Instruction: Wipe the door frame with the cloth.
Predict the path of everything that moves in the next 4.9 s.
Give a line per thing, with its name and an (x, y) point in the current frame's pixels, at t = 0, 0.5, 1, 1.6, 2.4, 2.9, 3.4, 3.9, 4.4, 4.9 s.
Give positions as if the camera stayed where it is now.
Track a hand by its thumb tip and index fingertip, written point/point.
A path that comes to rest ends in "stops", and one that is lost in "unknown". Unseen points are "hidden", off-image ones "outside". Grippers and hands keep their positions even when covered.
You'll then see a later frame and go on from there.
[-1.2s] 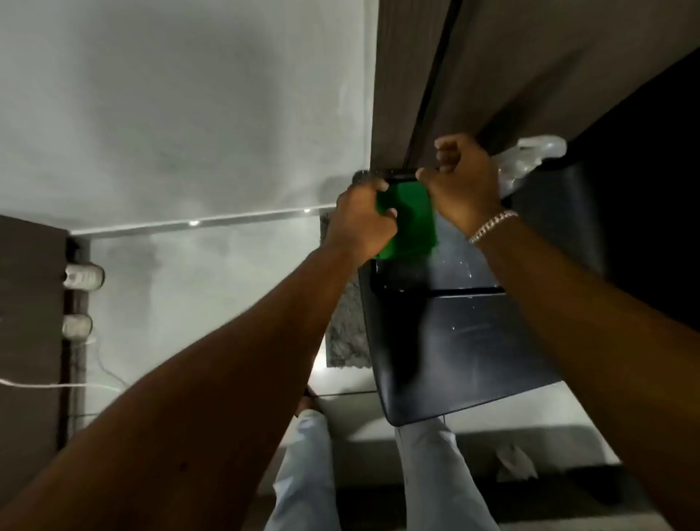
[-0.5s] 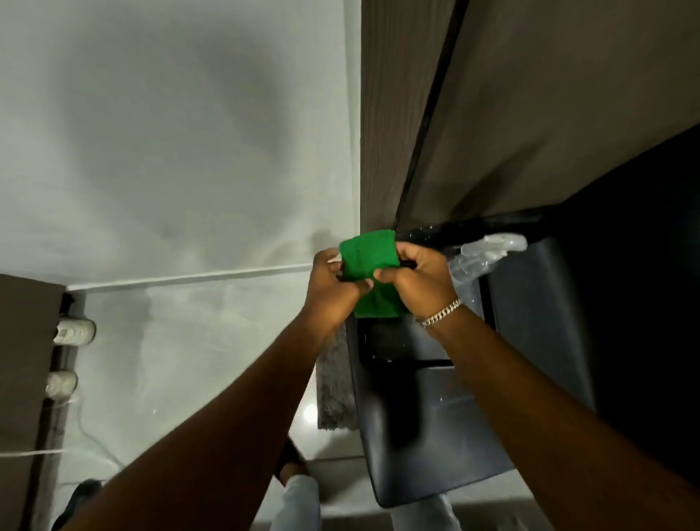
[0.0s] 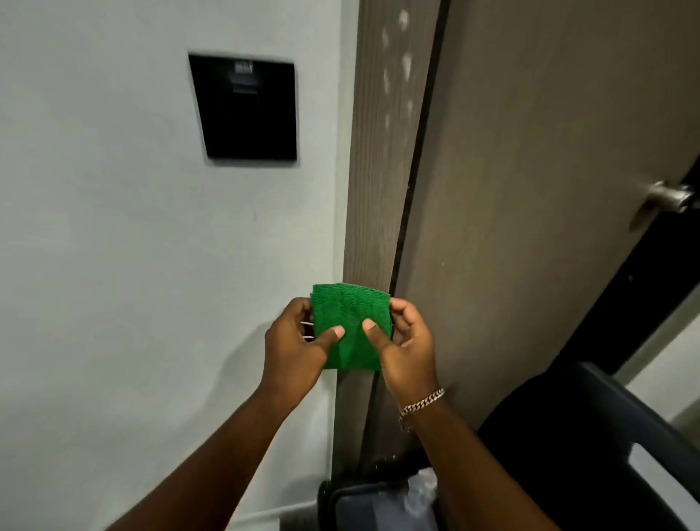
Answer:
green cloth: (350, 324) (387, 147) (363, 196) (370, 169) (367, 198) (370, 152) (381, 111) (395, 80) (403, 18) (389, 4)
left hand: (340, 327)/(327, 305) outside outside outside outside outside outside outside outside outside
right hand: (365, 324)/(376, 304) (409, 145)/(428, 118) (363, 179)/(390, 135) (376, 125)/(446, 97) (342, 193)/(381, 128) (357, 133)/(381, 69) (368, 72)/(438, 10) (367, 14)/outside outside outside

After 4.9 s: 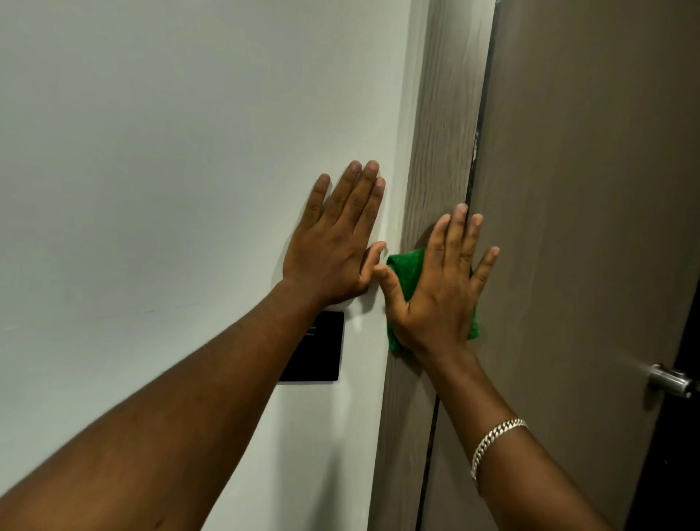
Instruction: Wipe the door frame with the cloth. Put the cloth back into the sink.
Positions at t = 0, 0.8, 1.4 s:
green cloth: (419, 296) (414, 250) (411, 408)
left hand: (381, 241)/(375, 177) (419, 289)/(397, 235) (387, 422)/(384, 423)
right hand: (381, 255)/(452, 208) (440, 201)/(473, 168) (426, 414)/(454, 378)

